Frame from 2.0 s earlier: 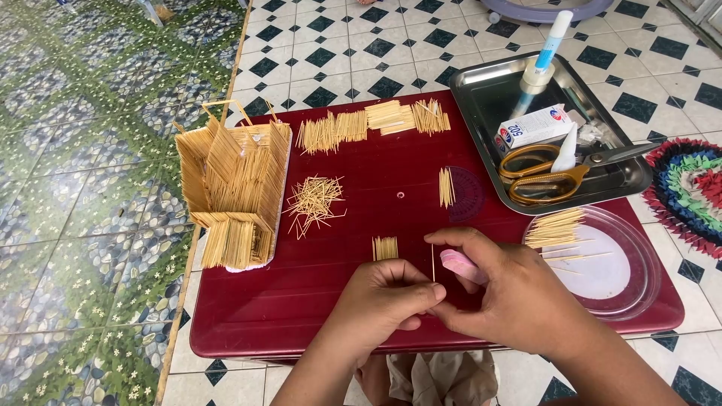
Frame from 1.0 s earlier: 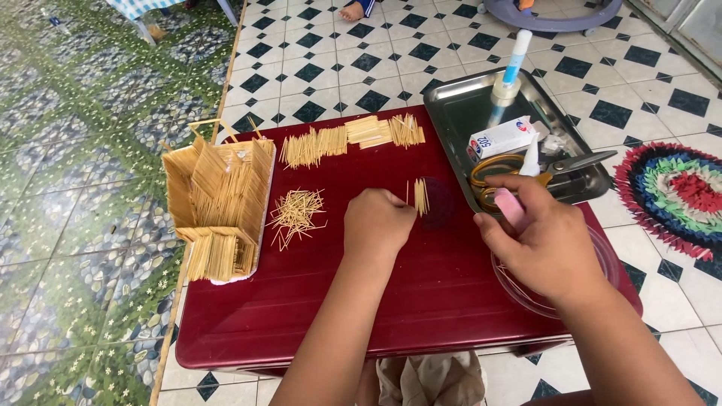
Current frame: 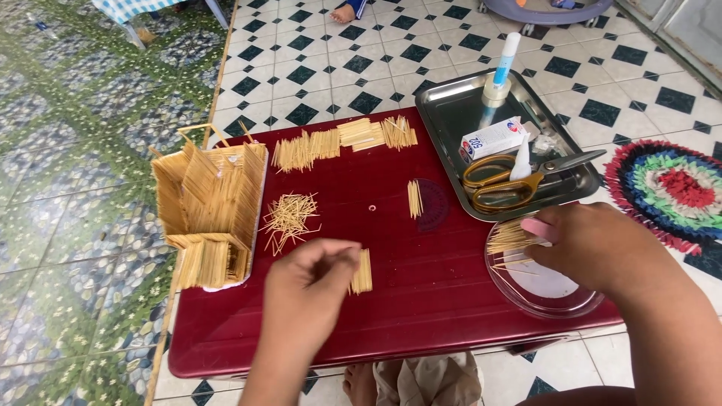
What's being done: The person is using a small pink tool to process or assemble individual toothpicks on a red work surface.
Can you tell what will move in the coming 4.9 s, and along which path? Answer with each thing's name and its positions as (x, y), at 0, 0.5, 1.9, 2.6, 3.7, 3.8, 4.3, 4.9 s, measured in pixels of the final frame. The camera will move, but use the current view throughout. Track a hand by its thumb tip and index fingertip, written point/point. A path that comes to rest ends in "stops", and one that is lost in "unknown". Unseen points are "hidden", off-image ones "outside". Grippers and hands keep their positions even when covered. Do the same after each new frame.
pink nail file: (538, 229) (531, 231) (431, 261) (418, 255) (421, 248) (434, 241) (417, 277) (430, 255)
wooden toothpick: hidden hidden (395, 265) (401, 278) (397, 275) (398, 277) (374, 265) (400, 287)
left hand: (356, 259)/(363, 248) (344, 258)/(354, 251) (402, 273)/(405, 268) (405, 289)/(403, 284) (399, 286)/(400, 287) (402, 290)/(400, 288) (388, 271)/(391, 277) (406, 295)/(410, 297)
right hand: (528, 250)/(537, 231) (517, 230)/(525, 240) (403, 272)/(410, 291) (413, 260)/(418, 281) (414, 253)/(410, 265) (427, 244)/(418, 247) (408, 280)/(397, 291) (418, 258)/(428, 281)

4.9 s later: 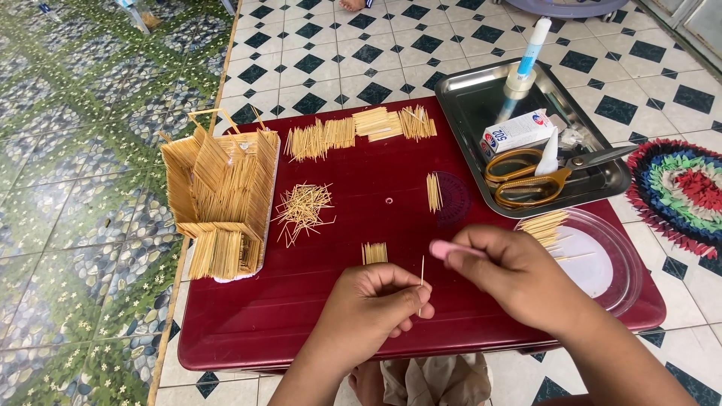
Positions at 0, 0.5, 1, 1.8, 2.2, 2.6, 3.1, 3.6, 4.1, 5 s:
pink nail file: (455, 251) (445, 275) (455, 246) (460, 282) stops
right hand: (442, 255)/(452, 279) (436, 278)/(430, 298) (445, 254)/(471, 277) (427, 323)/(417, 245) (423, 319)/(418, 251) (424, 318)/(418, 252) (427, 318)/(420, 250) (430, 314)/(420, 250) (425, 321)/(418, 252) (427, 319)/(423, 250)

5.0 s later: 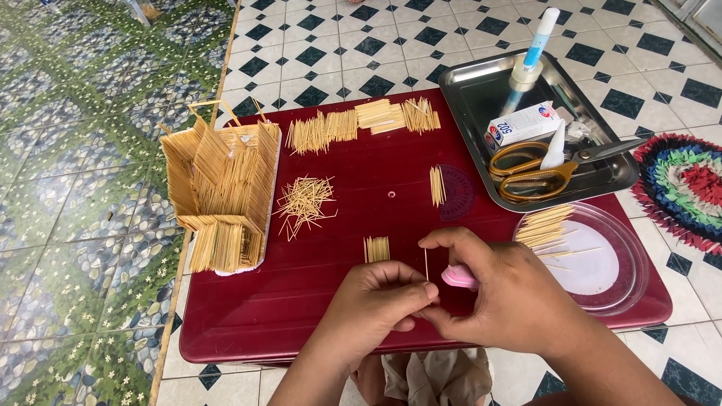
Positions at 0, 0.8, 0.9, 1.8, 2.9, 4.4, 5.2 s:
pink nail file: (459, 276) (461, 274) (461, 274) (464, 270) (513, 221) (569, 223) (569, 232)
wooden toothpick: (426, 276) (427, 271) (427, 272) (420, 263) hidden hidden hidden
left hand: (435, 287)/(434, 291) (434, 287)/(436, 286) (438, 288)/(432, 290) (425, 275)/(429, 280) (408, 201)/(403, 194) (405, 250)/(410, 251) (395, 245)/(403, 247)
right hand: (429, 314)/(426, 245) (432, 305)/(424, 240) (433, 305)/(425, 238) (430, 308)/(426, 225) (487, 225)/(489, 190) (546, 245)/(563, 228) (547, 249)/(559, 237)

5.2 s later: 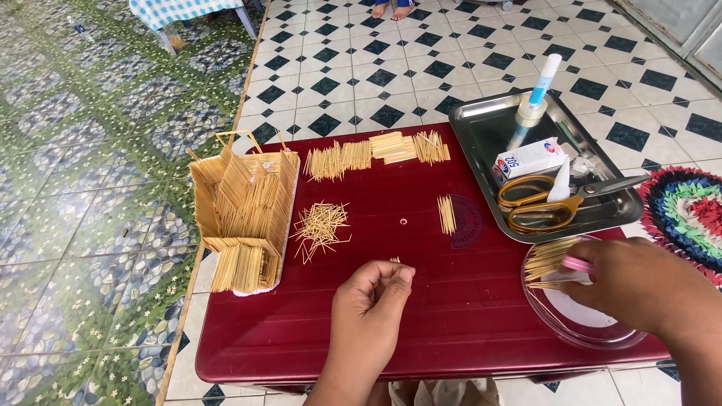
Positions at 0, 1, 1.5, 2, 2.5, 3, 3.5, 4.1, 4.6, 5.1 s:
pink nail file: (576, 264) (557, 269) (561, 262) (565, 260) (534, 258) (484, 278) (485, 291) (463, 287) (458, 299) (466, 280)
wooden toothpick: hidden hidden hidden hidden (496, 259) (443, 295) (421, 288) (425, 291) (440, 294) (432, 288)
left hand: (408, 273)/(416, 274) (407, 274)/(415, 272) (405, 271)/(414, 272) (405, 272)/(415, 272) (419, 277)/(424, 281) (446, 299)/(445, 279) (423, 289)/(430, 279) (428, 286)/(438, 283) (443, 307)/(443, 304) (434, 298)/(437, 293)
right hand: (556, 280)/(567, 269) (544, 278)/(556, 283) (552, 273)/(554, 274) (555, 271)/(558, 272) (506, 273)/(496, 271) (448, 282)/(443, 291) (448, 308)/(442, 263) (461, 287)/(457, 307) (451, 313)/(443, 315) (455, 291)/(450, 302)

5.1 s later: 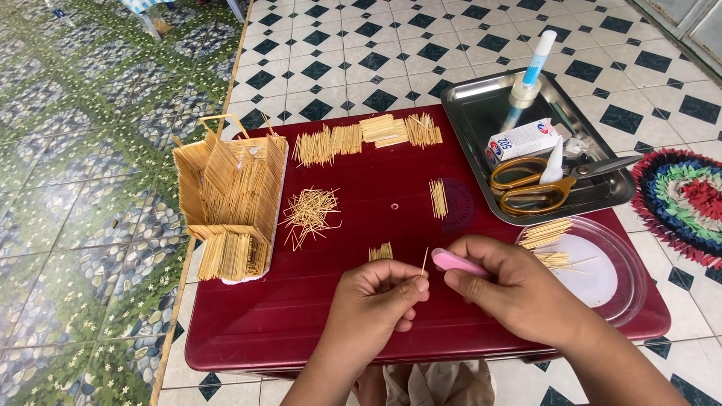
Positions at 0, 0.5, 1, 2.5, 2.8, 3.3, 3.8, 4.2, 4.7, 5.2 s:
pink nail file: (457, 263) (448, 276) (445, 270) (457, 282) (454, 282) (449, 280) (462, 252) (461, 252) (471, 250) (451, 288)
wooden toothpick: (423, 272) (424, 275) (423, 282) (412, 277) (413, 274) (429, 285) (426, 288) (426, 287) (424, 284) (410, 272)
left hand: (425, 282)/(428, 277) (426, 282)/(429, 282) (424, 287)/(431, 288) (416, 278)/(419, 281) (415, 277)/(423, 282) (432, 289)/(436, 293) (426, 286)/(438, 294) (425, 286)/(439, 293) (428, 288)/(429, 292) (424, 277)/(421, 285)
right hand: (446, 275)/(441, 285) (443, 291)/(425, 275) (441, 286)/(425, 261) (455, 296)/(426, 273) (448, 300)/(431, 288) (444, 293)/(426, 283) (455, 263)/(462, 264) (456, 262)/(456, 259) (465, 267)/(457, 254) (441, 304)/(428, 296)

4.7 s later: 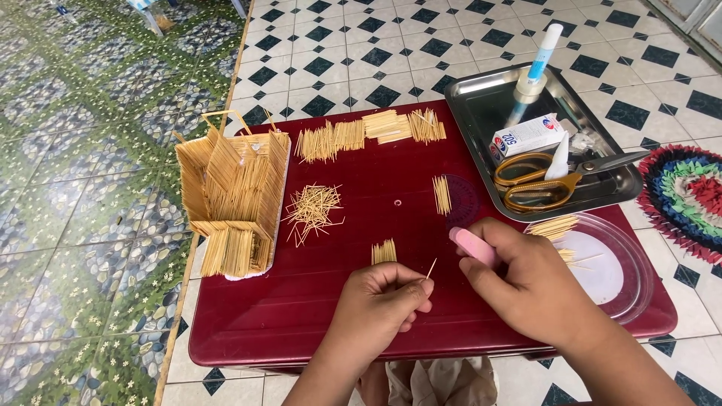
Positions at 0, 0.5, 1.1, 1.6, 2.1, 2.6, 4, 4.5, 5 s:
pink nail file: (474, 247) (453, 284) (456, 278) (457, 265) (454, 271) (450, 274) (452, 266) (466, 264) (459, 282)
wooden toothpick: (426, 281) (413, 268) (431, 283) (425, 279) (431, 288) (433, 292) (434, 293) (425, 279) (427, 280)
right hand: (468, 263)/(460, 250) (444, 301)/(430, 293) (436, 322)/(427, 250) (452, 284)/(439, 266) (452, 286)/(446, 288) (449, 287)/(447, 290) (447, 278)/(464, 292) (469, 274)/(469, 287) (439, 323)/(428, 244)

